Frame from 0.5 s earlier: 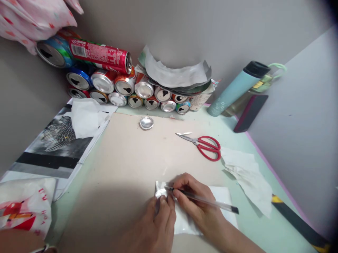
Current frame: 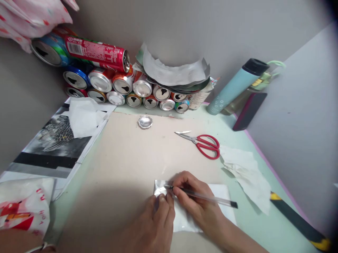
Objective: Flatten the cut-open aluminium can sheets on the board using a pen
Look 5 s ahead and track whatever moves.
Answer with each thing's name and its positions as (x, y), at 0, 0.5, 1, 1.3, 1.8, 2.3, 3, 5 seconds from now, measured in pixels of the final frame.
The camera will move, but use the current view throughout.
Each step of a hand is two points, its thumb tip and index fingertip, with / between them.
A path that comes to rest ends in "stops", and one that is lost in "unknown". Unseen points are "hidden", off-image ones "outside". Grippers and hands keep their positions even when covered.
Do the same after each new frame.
clear ballpoint pen: (201, 196) (201, 197) (202, 198) (202, 199) (201, 199) (203, 198) (204, 199) (204, 230)
flat aluminium can sheet: (184, 215) (184, 216) (184, 217) (185, 217) (184, 217) (185, 215) (184, 216) (212, 195)
right hand: (174, 187)/(175, 194) (174, 186)/(177, 194) (175, 185)/(177, 193) (174, 186)/(176, 194) (175, 185)/(175, 192) (176, 185)/(178, 193) (175, 184)/(178, 193) (170, 221)/(162, 207)

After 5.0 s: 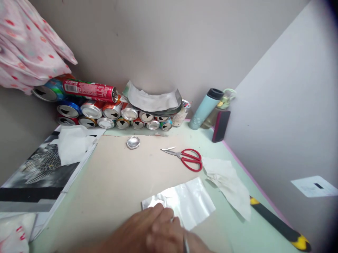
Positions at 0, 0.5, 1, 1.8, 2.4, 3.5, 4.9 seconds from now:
clear ballpoint pen: (186, 243) hidden hidden (209, 208) (197, 203) (193, 214) (196, 210)
flat aluminium can sheet: (182, 202) (182, 202) (182, 202) (175, 196) (172, 187) stops

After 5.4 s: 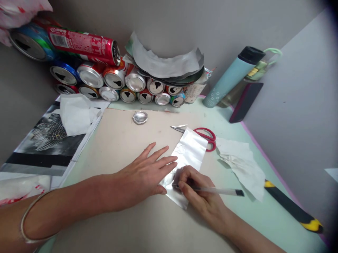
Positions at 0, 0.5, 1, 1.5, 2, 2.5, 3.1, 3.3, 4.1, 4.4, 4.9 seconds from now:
clear ballpoint pen: (209, 189) (209, 189) (210, 189) (211, 189) (211, 192) (210, 188) (223, 175) (212, 184) (208, 188) (221, 171) (191, 186)
flat aluminium can sheet: (185, 162) (185, 162) (185, 162) (186, 162) (186, 162) (186, 161) (184, 169) (183, 167) (185, 165) (183, 171) (179, 164)
left hand: (164, 191)/(176, 165) (164, 191)/(175, 165) (164, 190)/(176, 165) (163, 190)/(176, 165) (164, 189)/(177, 165) (164, 189)/(177, 165) (160, 191)/(177, 168) (160, 189)/(179, 168) (158, 190)/(179, 169) (157, 191)/(178, 170) (156, 172)/(176, 155)
right hand: (180, 180)/(186, 190) (181, 179)/(187, 189) (182, 178)/(187, 189) (183, 178)/(187, 188) (182, 177)/(188, 189) (181, 176)/(187, 186) (195, 169)/(200, 180) (184, 177)/(192, 186) (178, 181)/(187, 191) (200, 165)/(194, 169) (174, 176)/(177, 161)

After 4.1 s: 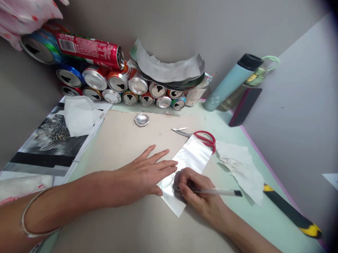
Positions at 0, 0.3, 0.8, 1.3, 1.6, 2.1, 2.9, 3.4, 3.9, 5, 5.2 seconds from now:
clear ballpoint pen: (208, 191) (220, 174) (191, 189) (212, 196) (211, 178) (206, 183) (210, 177) (204, 178) (203, 181) stops
flat aluminium can sheet: (185, 167) (183, 173) (180, 167) (186, 184) (185, 188) (185, 188) (186, 187) (183, 189) stops
left hand: (159, 192)/(180, 172) (157, 193)/(179, 172) (157, 174)/(176, 158) (162, 195)/(173, 170) (160, 194)/(172, 171) (163, 191)/(172, 173) stops
right hand: (179, 183)/(187, 193) (200, 168)/(194, 172) (175, 178)/(177, 163) (192, 174)/(184, 169) (186, 169)/(185, 177) (182, 175)/(189, 183) (185, 171)/(192, 179) (181, 169)/(188, 177) (180, 170)/(185, 178) (182, 171)/(187, 180) (181, 172)/(186, 180)

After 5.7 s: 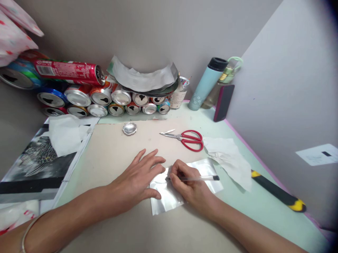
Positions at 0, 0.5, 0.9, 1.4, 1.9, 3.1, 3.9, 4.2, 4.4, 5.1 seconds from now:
clear ballpoint pen: (192, 179) (193, 178) (193, 180) (195, 174) (199, 169) (191, 177) (191, 177) (191, 177) (192, 176) (273, 150)
flat aluminium can sheet: (177, 190) (177, 190) (178, 191) (180, 188) (181, 188) (177, 191) (178, 192) (177, 191) (177, 191) (184, 187)
right hand: (171, 174)/(178, 181) (172, 175)/(178, 182) (171, 176)/(177, 184) (173, 172)/(180, 179) (175, 167)/(178, 171) (170, 172)/(176, 179) (170, 173)/(176, 180) (169, 173)/(175, 181) (170, 174)/(178, 180) (253, 132)/(246, 130)

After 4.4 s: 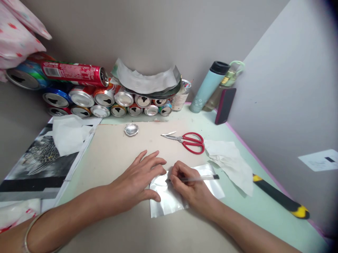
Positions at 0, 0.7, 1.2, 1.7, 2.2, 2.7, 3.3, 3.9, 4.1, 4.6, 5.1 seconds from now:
clear ballpoint pen: (193, 179) (275, 154) outside (283, 157) (181, 210) (199, 173) (191, 182) (179, 188) (186, 169) (213, 170) (195, 176)
flat aluminium can sheet: (178, 194) (184, 190) (187, 193) (186, 192) (173, 203) (182, 191) (176, 193) (175, 195) (173, 195) (175, 194) (168, 197)
crumpled white tissue: (231, 162) (231, 162) (231, 162) (256, 152) (166, 181) (188, 157) (182, 170) (163, 176) (179, 157) (196, 155) (183, 158)
left hand: (158, 199)/(164, 178) (159, 199)/(164, 177) (163, 184)/(159, 177) (158, 188)/(163, 173) (156, 200)/(156, 188) (161, 207)/(180, 211) (148, 228)/(182, 211) (165, 218)/(175, 201) (164, 225)/(177, 209) (158, 228)/(177, 209) (155, 212)/(174, 177)
right hand: (171, 176)/(178, 183) (254, 136)/(248, 134) (316, 149)/(299, 152) (266, 152)/(263, 147) (176, 202)/(166, 206) (197, 170)/(188, 160) (188, 176)/(180, 177) (176, 182)/(165, 185) (185, 164)/(176, 164) (204, 161)/(196, 160) (188, 170)/(182, 167)

